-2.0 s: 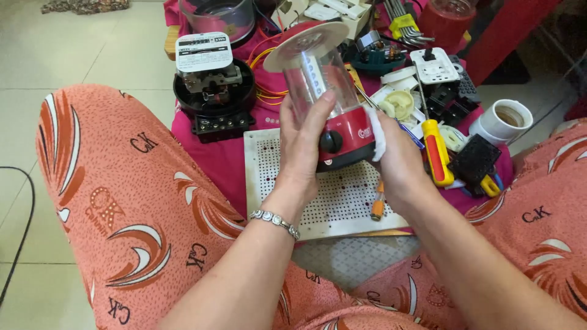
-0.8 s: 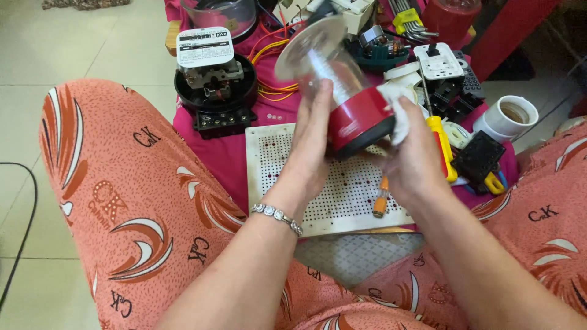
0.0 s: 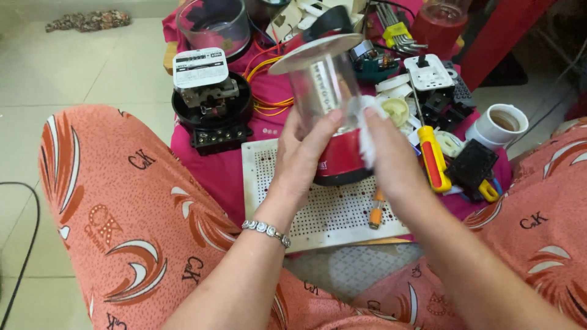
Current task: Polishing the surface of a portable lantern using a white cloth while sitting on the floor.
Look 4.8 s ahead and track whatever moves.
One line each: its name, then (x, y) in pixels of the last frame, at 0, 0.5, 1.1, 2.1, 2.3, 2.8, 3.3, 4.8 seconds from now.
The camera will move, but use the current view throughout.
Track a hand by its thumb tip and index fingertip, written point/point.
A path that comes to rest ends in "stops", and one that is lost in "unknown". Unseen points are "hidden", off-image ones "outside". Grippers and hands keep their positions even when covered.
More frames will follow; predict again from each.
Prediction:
red portable lantern: (330, 108) (317, 96) (309, 104) (330, 103) (337, 107) (341, 113) (347, 120) (341, 121)
white cloth: (369, 128) (397, 112) (316, 116) (363, 78) (354, 66) (369, 78) (370, 82) (354, 76)
left hand: (347, 112)/(320, 92) (285, 89)/(323, 93) (297, 104)/(312, 96) (299, 98)/(314, 92) (309, 101)/(309, 97) (306, 87)/(320, 94) (324, 101)/(325, 103) (317, 114)/(316, 111)
right hand: (366, 109)/(365, 115) (402, 96)/(408, 91) (330, 135)/(317, 103) (365, 90)/(362, 72) (355, 80)/(354, 59) (372, 79)/(367, 62) (376, 75)/(367, 62) (362, 87)/(353, 69)

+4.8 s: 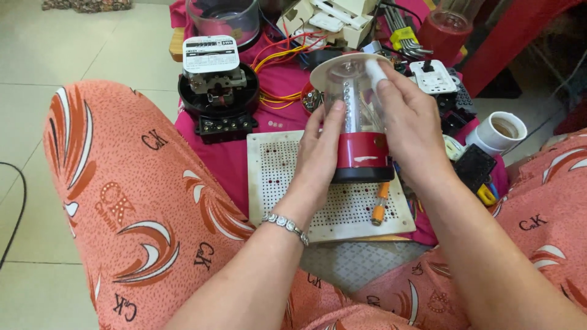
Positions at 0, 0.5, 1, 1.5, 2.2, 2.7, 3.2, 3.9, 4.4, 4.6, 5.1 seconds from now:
red portable lantern: (358, 117) (382, 119) (378, 106) (339, 95) (355, 116) (350, 107) (359, 100) (372, 129) (375, 125) (377, 125) (377, 117)
white cloth: (375, 73) (394, 77) (413, 80) (340, 87) (358, 76) (363, 72) (376, 94) (394, 87) (404, 79) stops
left hand: (337, 107)/(331, 106) (366, 95)/(363, 93) (348, 94)/(357, 84) (315, 86)/(312, 79) (339, 103)/(323, 93) (324, 96)/(318, 92) (326, 78)/(335, 85) (358, 110)/(373, 125) (380, 106)/(353, 108) (375, 103)/(355, 108) (361, 104)/(356, 100)
right hand: (383, 85)/(374, 66) (394, 105)/(386, 105) (413, 89)/(411, 72) (361, 111)/(342, 94) (364, 81)/(357, 62) (369, 87)/(363, 68) (374, 90)/(372, 84) (395, 88)/(386, 57) (402, 85)/(400, 62) (408, 86)/(408, 67) (410, 85)/(407, 76)

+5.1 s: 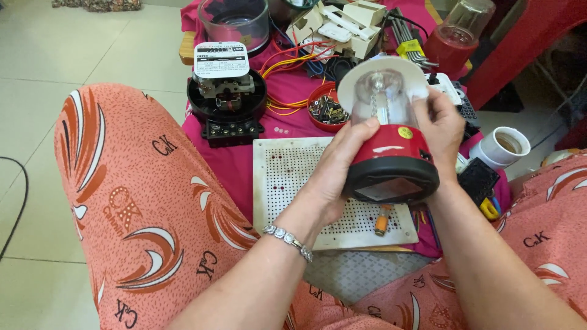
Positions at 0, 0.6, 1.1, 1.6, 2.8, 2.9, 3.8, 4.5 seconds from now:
red portable lantern: (387, 130) (393, 128) (394, 138) (383, 143) (356, 154) (356, 153) (355, 155) (366, 161)
white cloth: (417, 94) (431, 89) (434, 97) (407, 106) (393, 106) (391, 105) (388, 97) (384, 103)
left hand: (376, 118)/(367, 113) (377, 122)/(388, 117) (381, 130)/(390, 121) (375, 122)/(372, 133) (379, 127)/(342, 118) (379, 121)/(348, 121) (328, 105)/(356, 135) (344, 118)/(358, 136)
right hand: (421, 100)/(418, 91) (427, 95)/(432, 67) (430, 99)/(430, 92) (401, 106)/(405, 111) (382, 103)/(387, 90) (379, 103)/(383, 88) (381, 98)/(401, 86) (377, 107)/(391, 96)

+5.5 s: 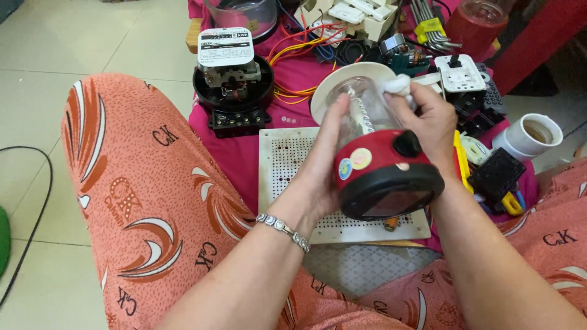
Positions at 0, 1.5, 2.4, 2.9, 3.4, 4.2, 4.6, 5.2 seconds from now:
red portable lantern: (374, 143) (361, 133) (368, 133) (375, 136) (373, 136) (397, 95) (366, 97) (365, 92)
white cloth: (398, 88) (388, 95) (397, 93) (400, 96) (396, 101) (391, 150) (403, 141) (390, 139)
left hand: (352, 86)/(355, 117) (312, 102)/(371, 117) (320, 88)/(370, 117) (335, 92)/(371, 118) (329, 92)/(379, 122) (349, 151)/(352, 82) (389, 144)/(358, 80) (386, 134)/(353, 77)
right hand: (385, 99)/(392, 91) (378, 120)/(385, 99) (383, 110)/(408, 83) (383, 115)/(395, 95) (387, 122)/(381, 104) (400, 121)/(394, 112) (397, 117)/(391, 127) (384, 116)/(376, 92)

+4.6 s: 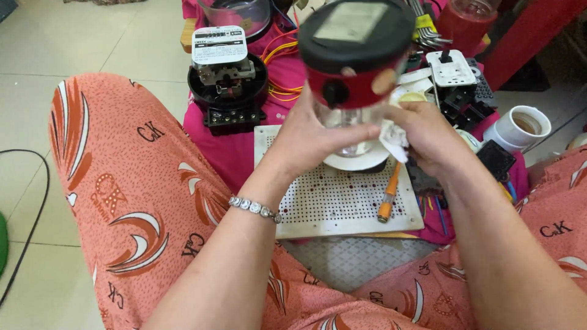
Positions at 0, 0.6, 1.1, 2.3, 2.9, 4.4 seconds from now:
red portable lantern: (354, 92) (353, 86) (345, 76) (346, 79) (363, 79) (361, 104)
white cloth: (393, 136) (379, 133) (367, 131) (364, 131) hidden (376, 60)
left hand: (376, 136)/(346, 74) (373, 126)/(340, 71) (363, 116)/(316, 50) (373, 110)/(319, 55) (383, 126)/(324, 49) (372, 150)/(332, 77)
right hand: (386, 112)/(380, 122) (372, 110)/(364, 87) (365, 126)/(362, 120) (371, 123)/(366, 123) (391, 106)/(382, 104) (378, 54)/(387, 38)

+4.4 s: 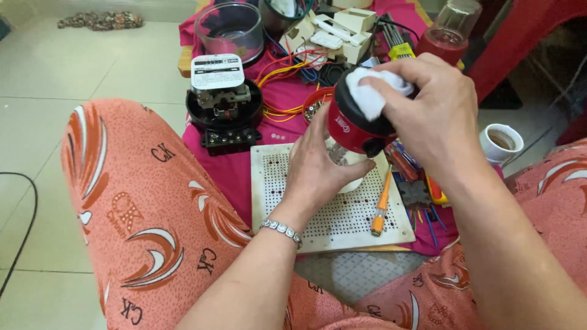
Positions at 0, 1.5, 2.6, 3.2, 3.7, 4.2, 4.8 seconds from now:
red portable lantern: (358, 128) (370, 156) (363, 138) (367, 141) (353, 133) (365, 101) (321, 108)
white cloth: (371, 90) (410, 102) (423, 107) (419, 103) (415, 138) (412, 138) (354, 141)
left hand: (369, 169)/(330, 103) (387, 163)/(348, 118) (349, 172)/(365, 97) (340, 160)/(376, 103) (327, 151)/(366, 100) (355, 130)/(325, 85) (329, 99)/(297, 94)
right hand: (374, 85)/(381, 71) (421, 96)/(409, 85) (421, 90)/(403, 72) (428, 81)/(406, 92) (418, 92)/(383, 112) (427, 103)/(389, 98) (355, 128)/(349, 92)

